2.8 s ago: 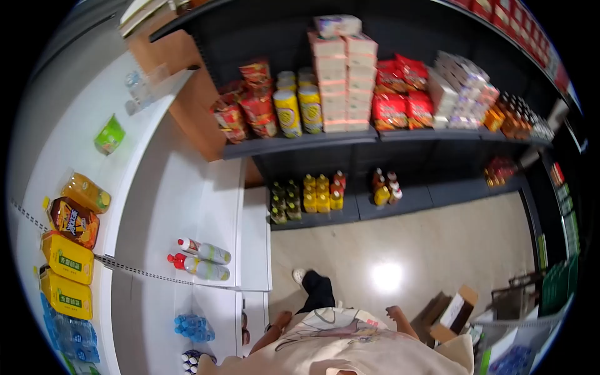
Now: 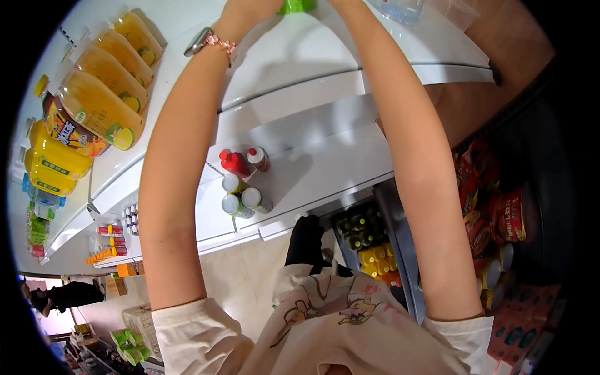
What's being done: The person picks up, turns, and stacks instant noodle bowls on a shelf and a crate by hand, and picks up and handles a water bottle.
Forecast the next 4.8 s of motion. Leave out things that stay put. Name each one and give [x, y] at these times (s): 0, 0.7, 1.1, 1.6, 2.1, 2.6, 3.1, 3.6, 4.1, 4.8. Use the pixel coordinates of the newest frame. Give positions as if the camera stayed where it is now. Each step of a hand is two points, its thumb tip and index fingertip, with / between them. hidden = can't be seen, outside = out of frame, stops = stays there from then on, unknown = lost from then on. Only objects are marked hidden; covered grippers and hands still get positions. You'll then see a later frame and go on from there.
green instant noodle bowl: [297, 6] outside outside outside [301, 10] [301, 12] [300, 11] [300, 12] [296, 12] [293, 13]

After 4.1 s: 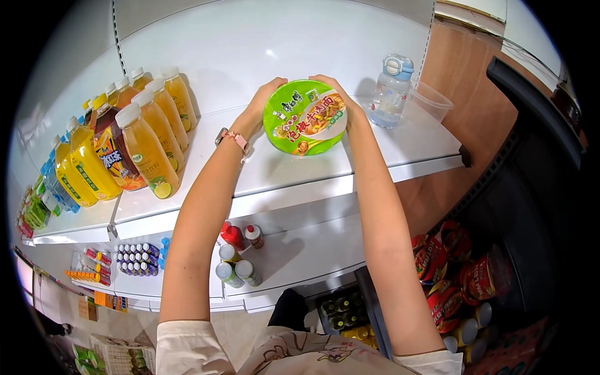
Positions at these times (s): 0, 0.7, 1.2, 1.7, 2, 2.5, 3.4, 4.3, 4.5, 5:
left hand: [285, 79]/[294, 91] [283, 81]/[291, 92] [284, 77]/[296, 92] [285, 81]/[294, 95] [283, 82]/[292, 94] [285, 81]/[294, 96] [285, 82]/[294, 95] [282, 83]/[290, 95] [281, 84]/[290, 96] [276, 88]/[282, 99]

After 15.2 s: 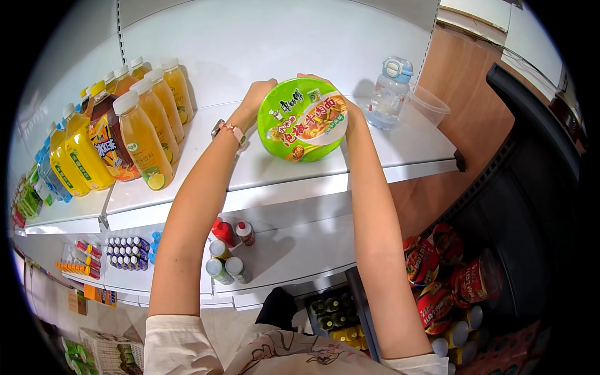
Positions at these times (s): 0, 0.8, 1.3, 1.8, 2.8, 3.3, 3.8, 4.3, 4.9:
green instant noodle bowl: [302, 120] [302, 120] [300, 119] [315, 77] outside outside outside [88, 366] hidden
left hand: [276, 85]/[279, 97] [276, 85]/[279, 98] [273, 79]/[279, 94] [236, 36]/[276, 55] outside unknown
right hand: [306, 73]/[299, 82] [309, 73]/[300, 82] [309, 75]/[299, 87] [334, 85]/[322, 79] [189, 368]/[186, 368] outside [95, 374]/outside [81, 349]/[84, 355] unknown

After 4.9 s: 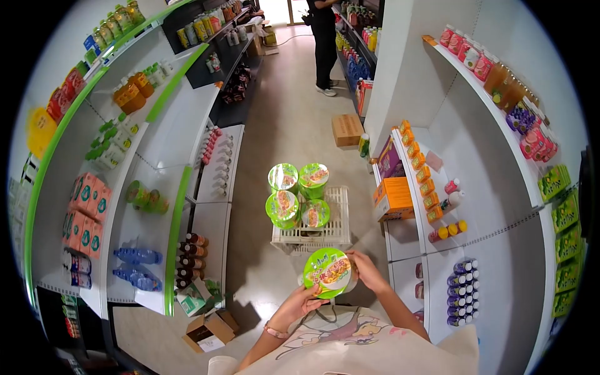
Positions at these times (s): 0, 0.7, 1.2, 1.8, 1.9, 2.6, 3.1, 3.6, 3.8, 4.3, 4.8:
green instant noodle bowl: [328, 273] [323, 208] [315, 205] [314, 207] [314, 207] [314, 207] [314, 207] hidden hidden hidden hidden
left hand: [315, 286]/[322, 285] [321, 219]/[320, 218] [320, 209]/[319, 211] [330, 227]/[321, 235] [333, 251]/[323, 255] [362, 359]/[360, 357] [343, 355]/[344, 352] outside outside outside outside
right hand: [350, 256]/[343, 256] [340, 190]/[334, 194] [346, 176]/[343, 181] [337, 211]/[333, 216] [334, 242]/[326, 247] outside outside unknown

